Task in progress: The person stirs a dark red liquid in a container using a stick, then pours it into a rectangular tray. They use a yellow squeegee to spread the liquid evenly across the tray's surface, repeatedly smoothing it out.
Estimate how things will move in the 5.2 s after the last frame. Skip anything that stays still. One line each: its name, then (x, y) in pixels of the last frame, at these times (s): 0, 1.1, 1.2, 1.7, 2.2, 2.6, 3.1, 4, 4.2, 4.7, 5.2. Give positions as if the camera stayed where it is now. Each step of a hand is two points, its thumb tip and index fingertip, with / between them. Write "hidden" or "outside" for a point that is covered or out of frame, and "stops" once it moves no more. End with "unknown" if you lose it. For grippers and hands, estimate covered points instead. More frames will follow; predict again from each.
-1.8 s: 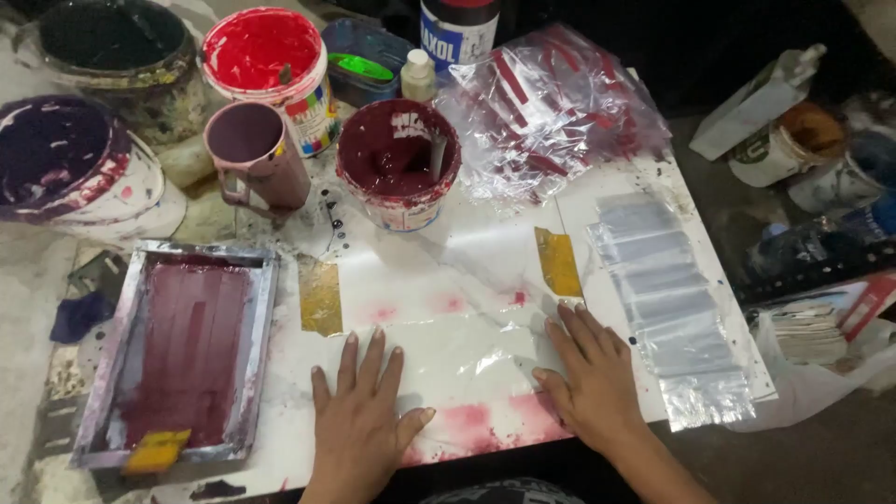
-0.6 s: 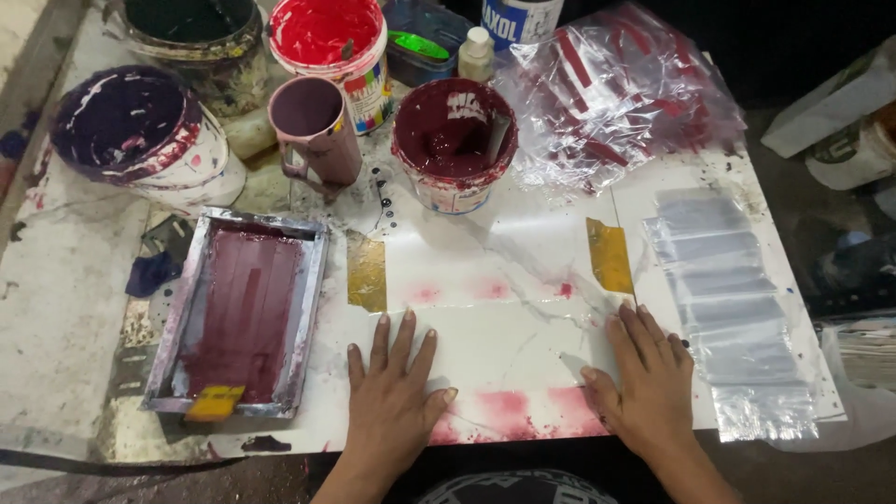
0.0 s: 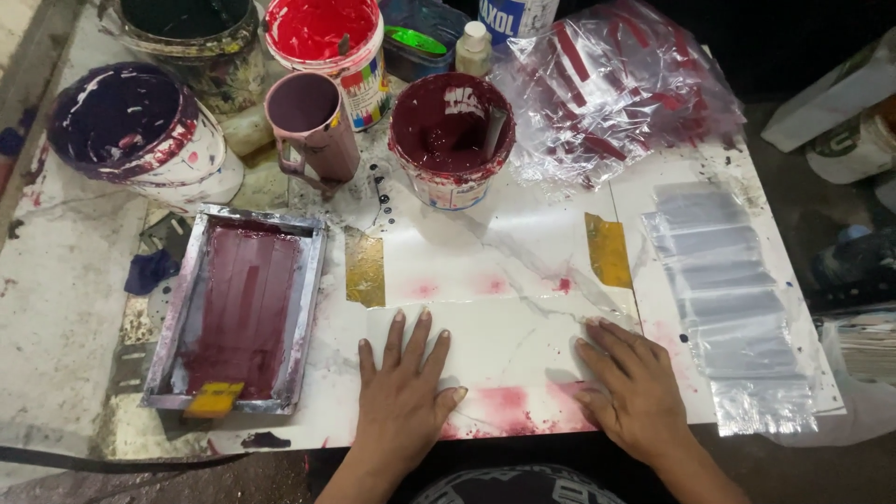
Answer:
left hand: (460, 390)/(444, 333) (450, 400)/(417, 335) (452, 401)/(418, 335) (452, 403)/(419, 336) (451, 403)/(417, 337) (439, 396)/(397, 332) (440, 393)/(402, 336) stops
right hand: (580, 391)/(578, 344) (584, 371)/(601, 339) (579, 374)/(597, 329) (576, 374)/(600, 319) (582, 368)/(605, 322) (587, 366)/(609, 323) (591, 365)/(612, 327) (584, 368)/(601, 332) (586, 369)/(601, 332) (586, 368)/(601, 332) (595, 370)/(609, 334)

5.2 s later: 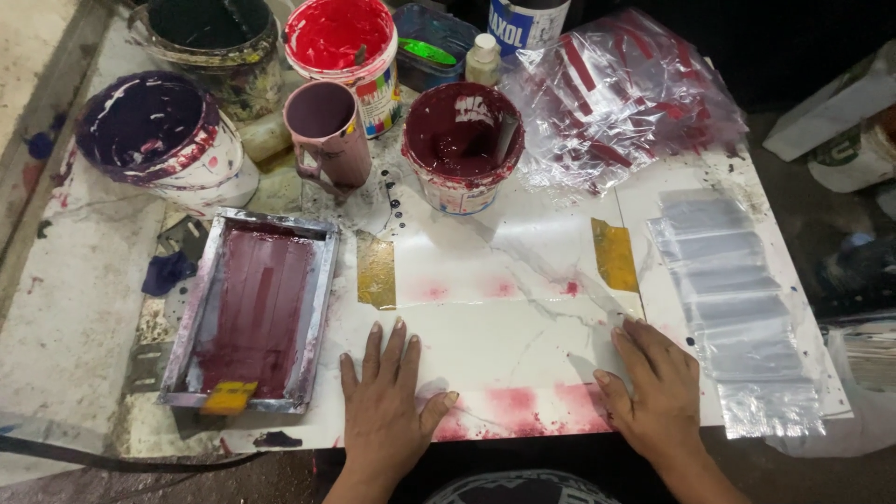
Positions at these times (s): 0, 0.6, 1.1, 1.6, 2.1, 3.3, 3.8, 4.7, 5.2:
metal screen printing frame with dark red ink: (253, 311) (253, 311) (253, 311) (253, 311) (271, 306) (280, 304) (299, 315) (549, 335) (558, 335)
left hand: (454, 394)/(416, 341) (453, 395)/(416, 341) (455, 394)/(415, 338) (385, 379)/(359, 351) (189, 312)/(170, 314) (206, 320)/(191, 322) (214, 356)/(204, 353) (497, 360)/(484, 373) (510, 361)/(500, 375)
right hand: (602, 372)/(616, 336) (608, 369)/(615, 361) (603, 369)/(616, 340) (613, 367)/(620, 340) (604, 372)/(608, 377) (305, 321)/(337, 328) (333, 333)/(360, 342) (664, 397)/(652, 378) (669, 414)/(658, 399)

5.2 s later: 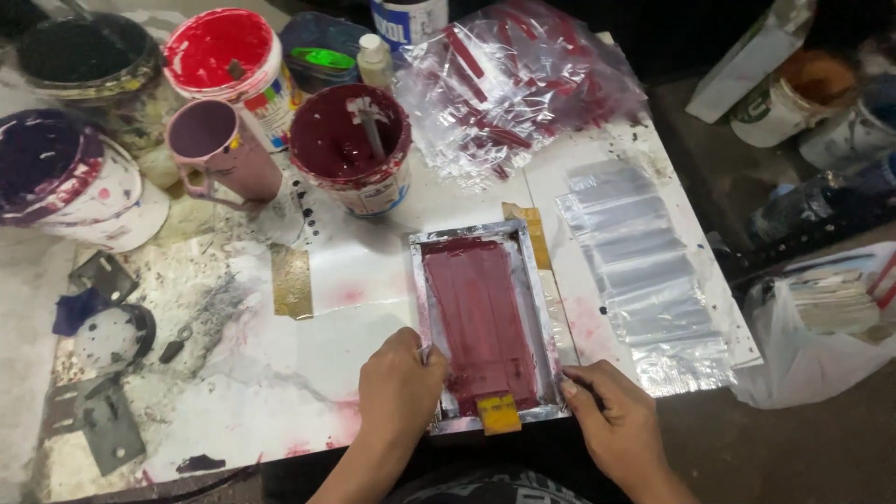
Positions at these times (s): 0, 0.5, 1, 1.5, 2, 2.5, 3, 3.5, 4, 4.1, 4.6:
metal screen printing frame with dark red ink: (480, 322) (491, 324) (434, 318) (413, 321) (397, 335) (383, 340) (400, 338) (442, 335) (488, 324) (491, 323) (496, 326)
left hand: (426, 354)/(416, 368) (434, 357)/(426, 371) (384, 354)/(371, 359) (363, 358)/(352, 364) (346, 375)/(336, 378) (332, 377)/(321, 384) (342, 378)/(334, 383) (388, 367)/(378, 375) (434, 355)/(422, 360) (434, 355)/(424, 365) (440, 355)/(431, 368)
right hand: (569, 385)/(562, 372) (579, 394)/(572, 371) (596, 384)/(591, 362) (579, 379)/(576, 356) (533, 373)/(532, 325) (525, 370)/(526, 319) (521, 378)/(527, 324) (553, 380)/(553, 342) (583, 416)/(580, 385) (584, 417)/(581, 384) (592, 416)/(585, 384)

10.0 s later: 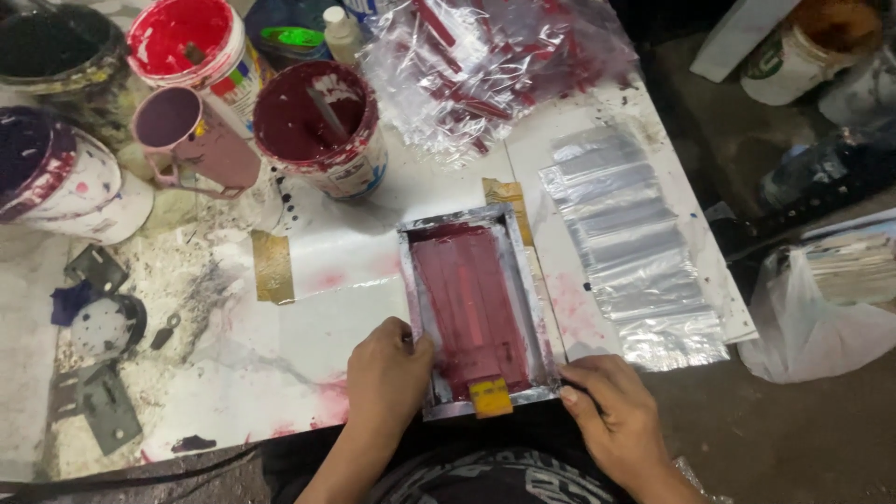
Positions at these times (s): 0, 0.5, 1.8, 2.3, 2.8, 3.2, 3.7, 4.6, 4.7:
metal screen printing frame with dark red ink: (473, 309) (477, 308) (457, 314) (450, 340) (423, 373) (384, 360) stops
tub of dark red ink: (319, 129) (319, 129) (319, 129) (319, 129) (319, 129) (319, 129) (319, 129) (339, 265) (322, 286)
ink-stained stirring stick: (328, 113) (328, 113) (328, 113) (328, 113) (328, 113) (328, 113) (328, 113) (417, 344) (389, 360)
left hand: (420, 341)/(412, 353) (311, 339)/(312, 333) (437, 353)/(424, 321) (443, 415)/(417, 319) (433, 439)/(412, 327) (442, 425)/(417, 321) (309, 234)/(290, 210) (238, 282)/(330, 245) (245, 292)/(337, 251)
right hand: (567, 389)/(560, 367) (584, 374)/(578, 356) (535, 346)/(533, 330) (534, 361)/(538, 331) (500, 397)/(504, 354) (476, 397)/(470, 349) (402, 204)/(403, 171) (385, 297)/(399, 278) (379, 326)/(378, 294)

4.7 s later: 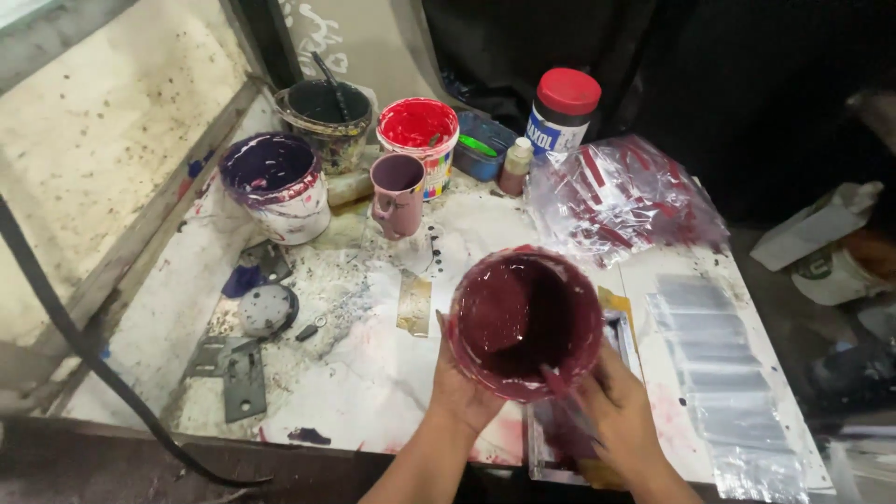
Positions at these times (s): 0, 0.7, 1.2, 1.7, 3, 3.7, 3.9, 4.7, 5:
tub of dark red ink: (524, 323) (511, 361) (504, 361) (515, 376) stops
ink-stained stirring stick: (567, 396) (547, 421) (542, 420) (516, 417) (563, 425) (546, 435) (576, 418) (565, 420) (566, 407)
left hand: (463, 311)/(516, 303) (454, 322)/(510, 322) (435, 324)/(493, 321) (436, 327)/(496, 327) (443, 332)/(481, 329) stops
right hand: (557, 369)/(554, 344) (549, 475)/(564, 466) (581, 467)/(572, 438) (541, 467)/(535, 436) (583, 458)/(574, 435) (582, 465)/(570, 442) (592, 450)/(581, 435) (609, 462)/(601, 433) (601, 452)/(594, 427)

